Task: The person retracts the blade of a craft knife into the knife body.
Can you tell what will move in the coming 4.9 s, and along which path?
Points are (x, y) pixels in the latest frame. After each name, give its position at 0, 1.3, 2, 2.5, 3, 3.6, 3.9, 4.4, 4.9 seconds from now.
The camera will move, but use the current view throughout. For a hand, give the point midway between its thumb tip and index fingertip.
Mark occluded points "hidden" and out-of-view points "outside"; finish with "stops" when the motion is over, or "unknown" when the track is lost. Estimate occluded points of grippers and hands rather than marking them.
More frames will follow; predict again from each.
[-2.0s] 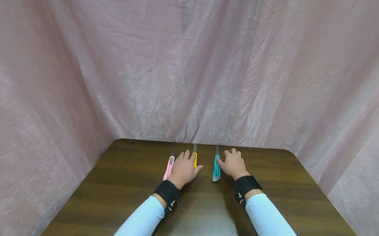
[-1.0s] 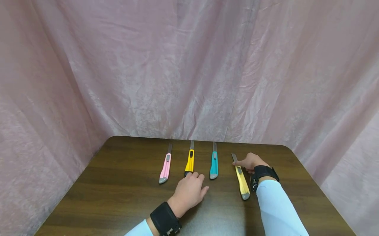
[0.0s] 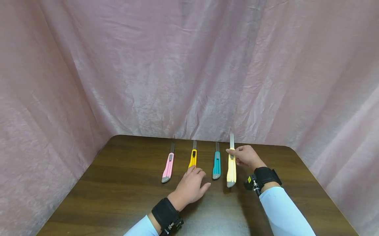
pale yellow craft knife: (232, 166) (212, 172) stops
left hand: (206, 179) (210, 187) stops
right hand: (228, 154) (209, 158) stops

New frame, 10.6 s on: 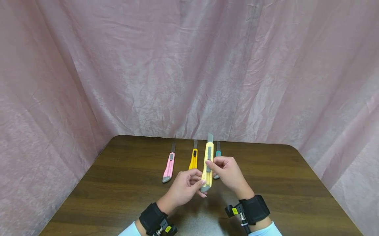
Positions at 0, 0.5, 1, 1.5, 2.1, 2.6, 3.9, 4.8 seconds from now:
pale yellow craft knife: (208, 167) (207, 165) (207, 165) (207, 164) (207, 163) (206, 163) (205, 161) (214, 179)
left hand: (205, 180) (204, 179) (204, 179) (204, 177) (204, 177) (203, 176) (202, 175) (213, 195)
right hand: (204, 165) (203, 165) (203, 166) (203, 166) (203, 167) (202, 168) (201, 169) (211, 181)

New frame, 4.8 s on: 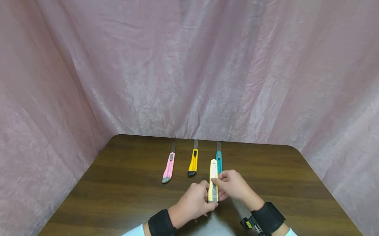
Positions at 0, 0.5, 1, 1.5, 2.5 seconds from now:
pale yellow craft knife: (214, 181) (221, 201) (222, 201) (222, 201) (221, 204)
left hand: (212, 198) (223, 220) (222, 219) (221, 220) (214, 209)
right hand: (211, 183) (220, 199) (220, 198) (220, 196) (222, 154)

